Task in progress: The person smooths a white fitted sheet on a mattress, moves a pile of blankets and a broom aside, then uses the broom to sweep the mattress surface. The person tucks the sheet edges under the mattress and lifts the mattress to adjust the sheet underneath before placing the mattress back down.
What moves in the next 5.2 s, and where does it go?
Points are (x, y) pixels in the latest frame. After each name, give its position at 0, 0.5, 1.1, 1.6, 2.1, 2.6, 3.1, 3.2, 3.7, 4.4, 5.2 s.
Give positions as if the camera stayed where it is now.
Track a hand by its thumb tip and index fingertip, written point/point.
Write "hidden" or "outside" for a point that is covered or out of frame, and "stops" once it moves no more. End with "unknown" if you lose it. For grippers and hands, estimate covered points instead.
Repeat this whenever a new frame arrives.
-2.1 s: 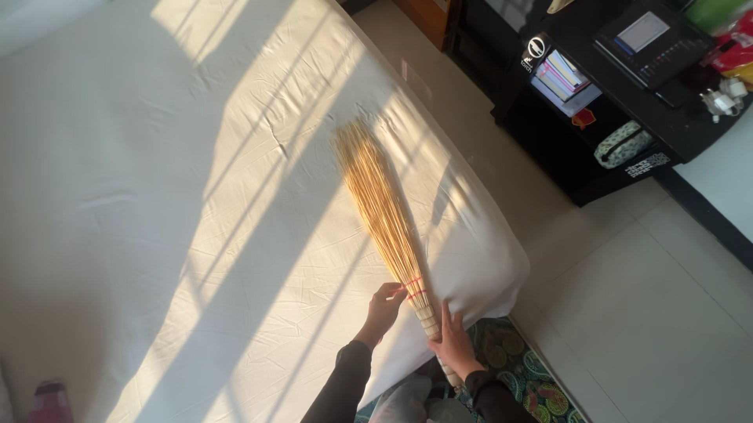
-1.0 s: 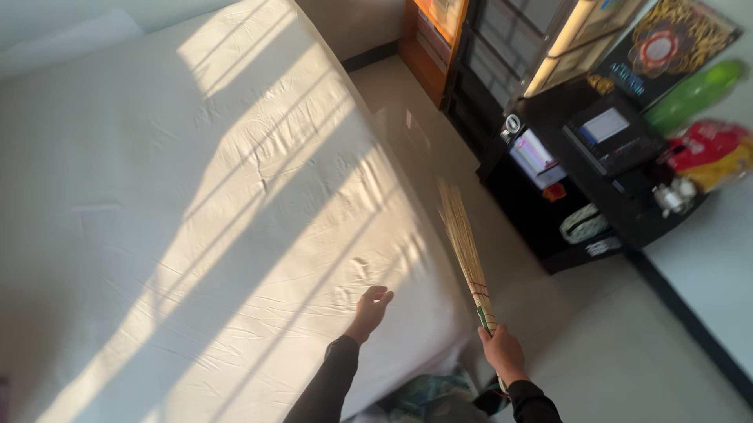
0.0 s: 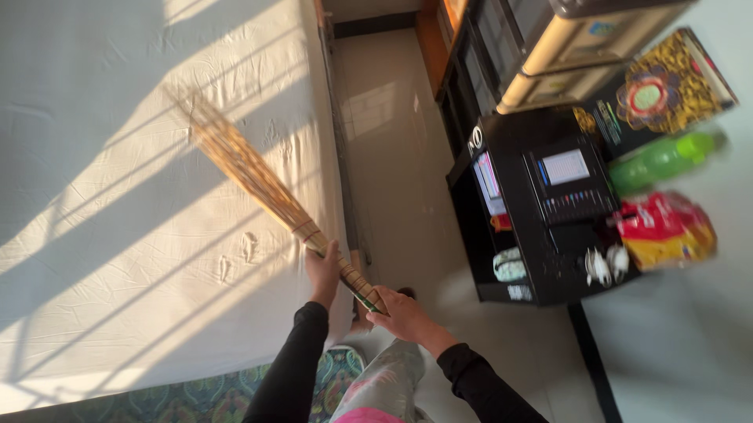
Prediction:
straw hand broom: (273, 197) (259, 196) (259, 172) (315, 160) stops
white fitted sheet on mattress: (141, 188) (141, 188) (141, 188) (141, 188) (273, 241) (277, 243) (283, 247) (284, 246) (290, 245) (302, 252) (303, 248)
left hand: (335, 242)/(327, 243) (327, 220)/(313, 225) (326, 227)/(294, 227) (387, 204)/(370, 191) (396, 213)/(379, 209) (376, 223)/(374, 212) (391, 213)/(387, 216) (392, 212)/(389, 215) (390, 227)/(385, 229) (365, 294)/(366, 290) (354, 302)/(354, 298)
right hand: (368, 313)/(374, 287) (422, 263)/(418, 251) (450, 218)/(446, 214) (394, 197)/(394, 199) (366, 177)/(362, 179) (370, 171)/(366, 167) (376, 182)/(376, 180) (379, 186)/(376, 183) (379, 222)/(375, 217) (389, 261)/(384, 260) (370, 254)/(363, 251)

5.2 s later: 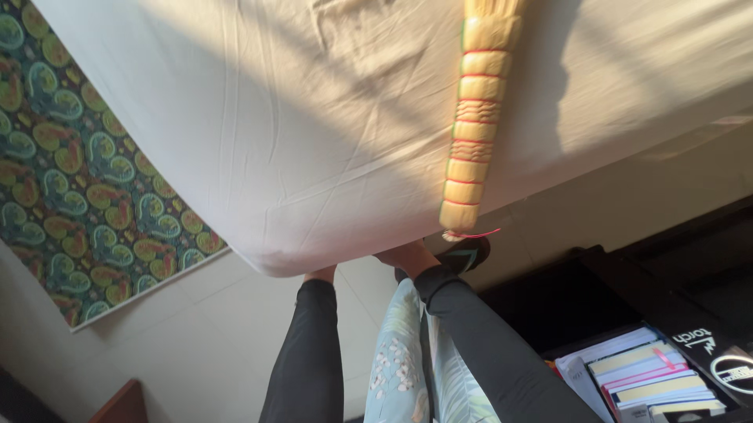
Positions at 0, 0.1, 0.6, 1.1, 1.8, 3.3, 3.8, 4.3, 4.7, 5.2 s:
white fitted sheet on mattress: (329, 106) (327, 102) outside outside outside (471, 14) (484, 17) (489, 21) (485, 18) (488, 33)
left hand: (299, 229)/(308, 221) (291, 233)/(300, 225) (375, 289)/(380, 284) (626, 291)/(593, 266) (666, 182)/(631, 149) (726, 139)/(715, 100) (722, 147)/(690, 113) outside (736, 133)/(748, 78) (747, 140)/(707, 103)
right hand: (369, 232)/(369, 218) (379, 235)/(378, 224) (461, 303)/(464, 274) (603, 315)/(631, 277) (610, 182)/(633, 152) (714, 77)/(707, 74) outside outside outside outside

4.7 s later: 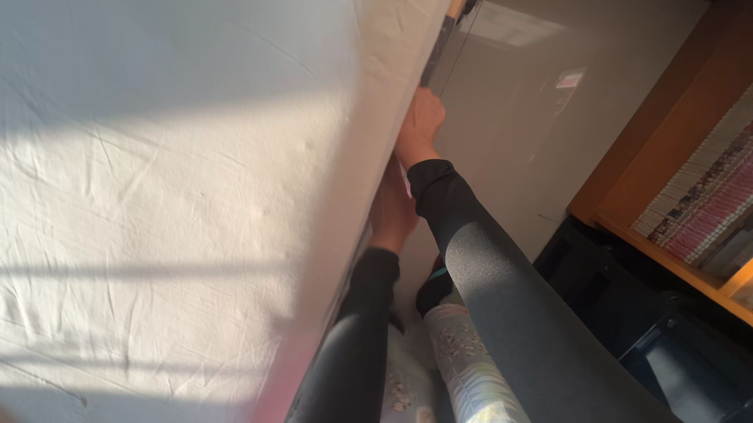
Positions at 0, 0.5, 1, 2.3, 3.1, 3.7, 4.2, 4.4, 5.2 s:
white fitted sheet on mattress: (177, 188) (179, 204) (187, 194) (229, 200) (220, 194) (214, 186) outside stops
left hand: (421, 182)/(386, 140) (436, 181)/(390, 162) (455, 196)/(403, 175) (457, 126)/(411, 122) (448, 116)/(426, 87) (407, 194)/(375, 186) (395, 263)/(383, 228) (314, 294)/(288, 259) outside
right hand: (394, 96)/(408, 101) (411, 71)/(402, 69) (423, 59)/(418, 74) outside (397, 60)/(402, 48) (417, 67)/(417, 55) (412, 176)/(415, 161) (413, 200)/(423, 180) (318, 327)/(321, 299)

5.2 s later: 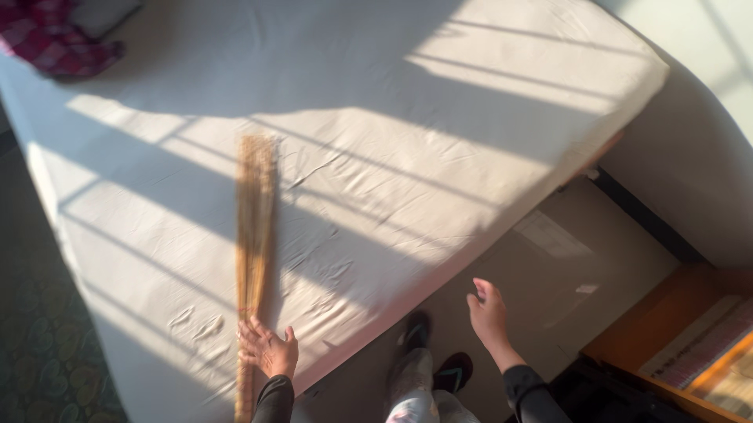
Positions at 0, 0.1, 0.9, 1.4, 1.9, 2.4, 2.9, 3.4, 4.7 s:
straw hand broom: (253, 276) (253, 276) (280, 184) (242, 103) (476, 172) (357, 180) (538, 216) (415, 173) (649, 276)
left hand: (289, 326)/(249, 314) (282, 334)/(235, 325) (251, 309)/(241, 303) (252, 252)/(246, 241) (285, 249)/(281, 237) (303, 268)/(300, 253) (323, 277)/(320, 260) (379, 272)/(375, 252) (417, 271)/(411, 256)
right hand: (471, 294)/(476, 278) (469, 306)/(474, 292) (216, 364)/(233, 323) (276, 189)/(287, 178) (409, 245)/(419, 263) (362, 270)/(382, 271) (457, 289)/(472, 306) (432, 265)/(450, 267) (556, 318)/(545, 343)

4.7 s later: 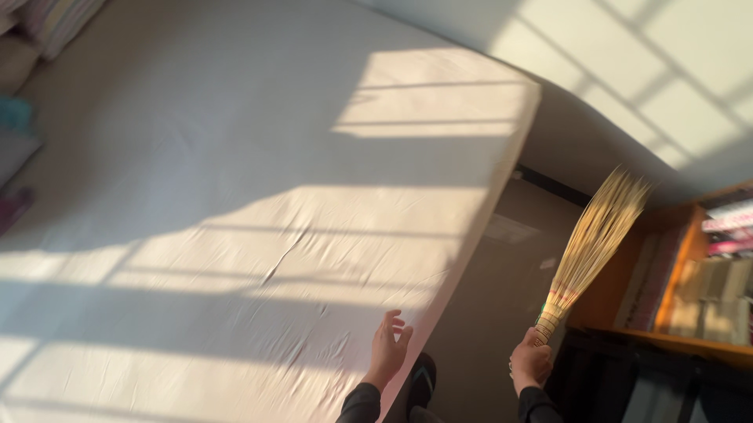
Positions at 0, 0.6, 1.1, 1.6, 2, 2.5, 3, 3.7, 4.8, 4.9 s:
straw hand broom: (579, 268) (233, 208) outside outside (93, 422) outside outside outside (12, 391) outside
left hand: (409, 328)/(399, 315) (259, 413)/(245, 403) outside outside outside outside outside outside outside outside
right hand: (527, 326)/(526, 349) (297, 318)/(315, 308) outside outside outside outside outside outside outside outside

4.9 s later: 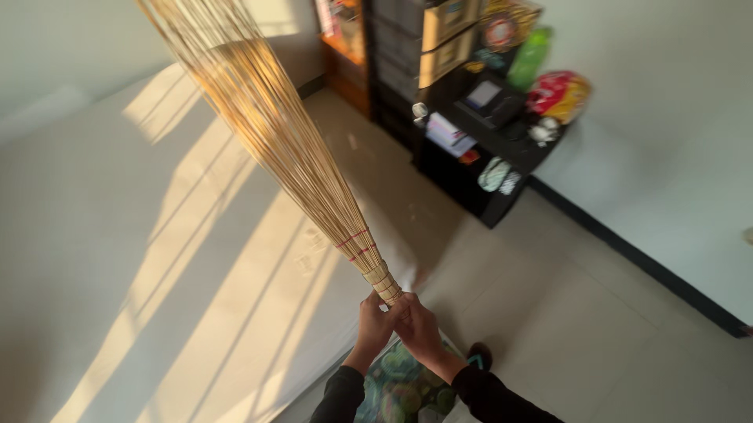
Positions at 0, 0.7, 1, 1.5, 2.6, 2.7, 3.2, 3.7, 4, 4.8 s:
straw hand broom: (294, 159) (463, 89) (465, 48) outside outside outside outside outside outside hidden
left hand: (407, 296)/(399, 294) (504, 197)/(493, 197) (479, 138)/(472, 139) (440, 64)/(433, 67) outside outside outside (416, 10)/outside (405, 10)/outside (381, 62)/(360, 50)
right hand: (391, 312)/(399, 303) (484, 214)/(492, 206) (464, 150)/(470, 143) (426, 82)/(431, 76) outside outside outside outside outside (367, 42)/(362, 39)

